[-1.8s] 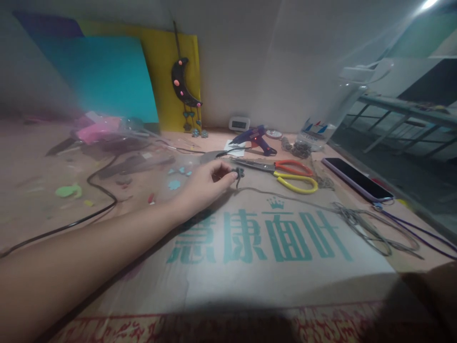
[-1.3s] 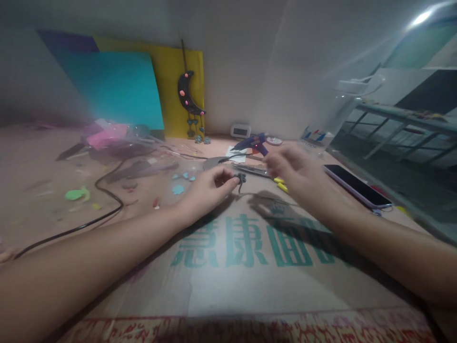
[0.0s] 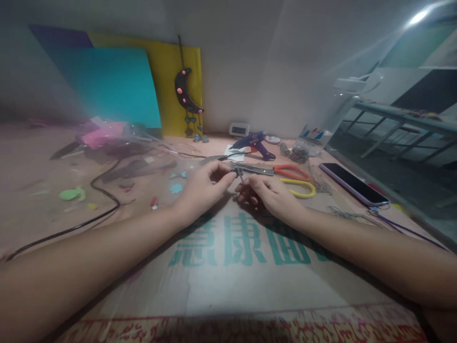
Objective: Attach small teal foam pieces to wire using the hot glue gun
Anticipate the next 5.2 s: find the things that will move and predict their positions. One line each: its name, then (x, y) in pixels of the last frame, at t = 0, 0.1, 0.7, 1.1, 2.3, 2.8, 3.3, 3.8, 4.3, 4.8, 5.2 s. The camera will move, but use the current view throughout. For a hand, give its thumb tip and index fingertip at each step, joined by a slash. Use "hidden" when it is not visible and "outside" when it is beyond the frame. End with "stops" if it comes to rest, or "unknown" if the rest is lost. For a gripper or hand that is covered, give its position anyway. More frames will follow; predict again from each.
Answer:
scissors with red and yellow handles: (276, 173) (276, 173) (276, 173) (276, 173) (276, 173) (285, 161) (292, 153) (287, 159) (284, 169) (283, 171) (280, 172)
small teal foam flower: (239, 172) (240, 173) (240, 179) (240, 179) (238, 173) (231, 165) (230, 162) (229, 163) (230, 164) (231, 165) (234, 169)
long thin twine: (242, 181) (239, 186) (239, 190) (238, 190) (267, 199) (268, 196) (268, 196) (267, 196) stops
left hand: (236, 174)/(231, 178) (237, 175)/(232, 179) (241, 179)/(239, 182) (240, 179)/(239, 184) (235, 174)/(232, 179) (228, 168)/(226, 175) (227, 164)/(224, 171) (227, 163)/(223, 173) (227, 164)/(224, 173) (228, 166)/(225, 175) (231, 172)/(228, 179)
right hand: (246, 174)/(238, 190) (249, 171)/(242, 180) (243, 183)/(243, 188) (242, 182)/(243, 189) (257, 170)/(252, 164) unknown

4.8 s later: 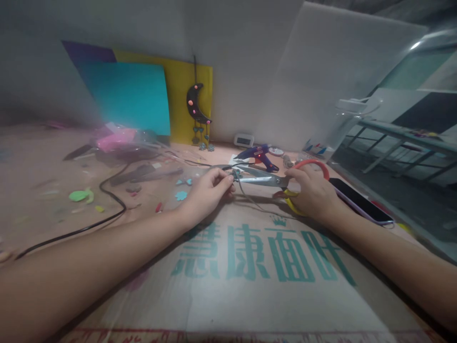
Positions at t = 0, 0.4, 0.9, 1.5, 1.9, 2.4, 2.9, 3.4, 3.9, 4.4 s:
small teal foam flower: (236, 175) (240, 179) (242, 181) (243, 184) stops
left hand: (234, 177)/(230, 184) (237, 183)/(233, 189) (238, 187)/(235, 191) (239, 188)/(238, 192) (240, 188)/(237, 192) (241, 187)/(235, 192) (241, 187)/(234, 192) (239, 189)/(238, 192) (240, 188)/(236, 192) (239, 187)/(232, 192)

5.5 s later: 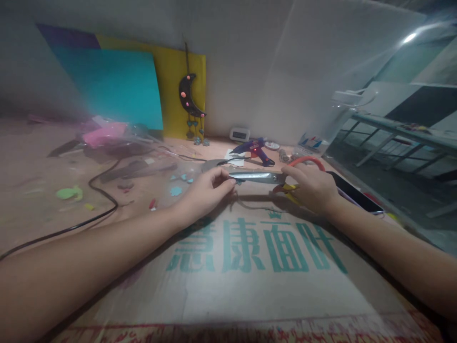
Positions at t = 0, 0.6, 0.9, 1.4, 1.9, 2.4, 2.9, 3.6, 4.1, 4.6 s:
small teal foam flower: (238, 180) (239, 174) (238, 174) (239, 179) (243, 183) (241, 183) (240, 176) (246, 170) stops
right hand: (278, 187)/(281, 173) (273, 183)/(277, 167) (274, 185)/(269, 170) (239, 180)/(238, 182) (245, 175)/(241, 183) (240, 184)/(243, 185) (243, 181)/(244, 182) (250, 171)/(251, 177) stops

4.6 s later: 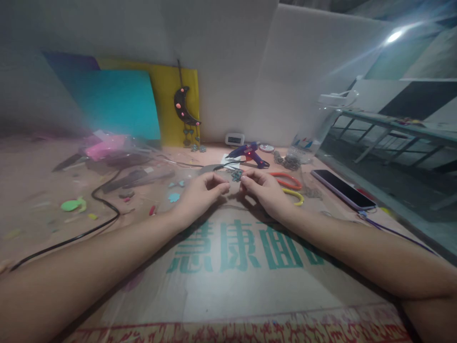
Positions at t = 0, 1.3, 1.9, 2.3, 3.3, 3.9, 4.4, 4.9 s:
left hand: (230, 184)/(227, 188) (224, 179)/(225, 179) (223, 184)/(224, 181) (224, 180)/(221, 180) (225, 183)/(223, 183) (228, 180)/(229, 179) (221, 174)/(222, 180) (227, 179)/(227, 183)

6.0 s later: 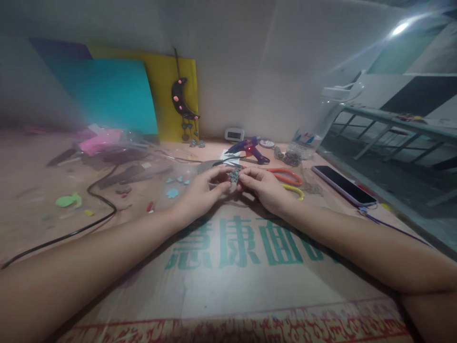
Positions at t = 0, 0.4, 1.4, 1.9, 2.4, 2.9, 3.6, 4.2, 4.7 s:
scissors with red and yellow handles: (276, 176) (276, 176) (264, 175) (257, 173) (256, 175) (256, 177) (256, 177) (263, 165) (255, 171)
small teal foam flower: (234, 176) (236, 183) (225, 169) (220, 168) (222, 169) hidden hidden (226, 172) (230, 174)
left hand: (231, 182)/(235, 170) (234, 184)/(233, 185) (224, 174)/(221, 178) (221, 173)/(216, 174) (222, 177)/(222, 175) (223, 180)/(224, 177) (223, 179)/(225, 175) (226, 175)/(221, 179) (228, 179)/(226, 177)
right hand: (238, 176)/(241, 181) (235, 180)/(232, 185) (265, 184)/(260, 176) (249, 186)/(253, 170) (249, 187)/(251, 173) (248, 188)/(250, 172) (248, 191)/(249, 173) (254, 173)/(258, 159) (255, 178)/(250, 163)

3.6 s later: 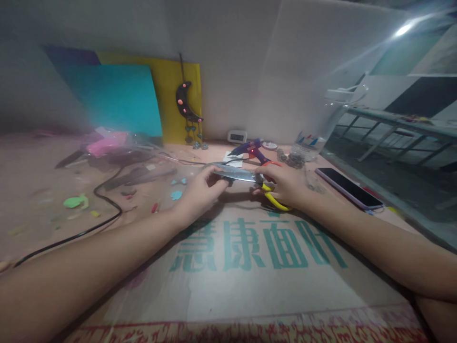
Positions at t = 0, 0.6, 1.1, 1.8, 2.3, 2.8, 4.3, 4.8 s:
scissors with red and yellow handles: (259, 179) (266, 168) (258, 173) stops
small teal foam flower: hidden (230, 174) (234, 177) (238, 186) (237, 191) (230, 191) stops
left hand: (227, 181)/(228, 177) (230, 178)/(225, 181) (232, 181)/(229, 179) (236, 182)/(233, 188) (222, 170)/(221, 185) (218, 173)/(228, 177) (211, 196)/(214, 194) (228, 197)/(232, 187)
right hand: (252, 193)/(252, 175) (257, 176)/(261, 161) (259, 180)/(253, 165) (241, 188)/(240, 193) (244, 182)/(240, 190) (248, 180)/(242, 181) (243, 197)/(237, 191) (242, 197)/(237, 192)

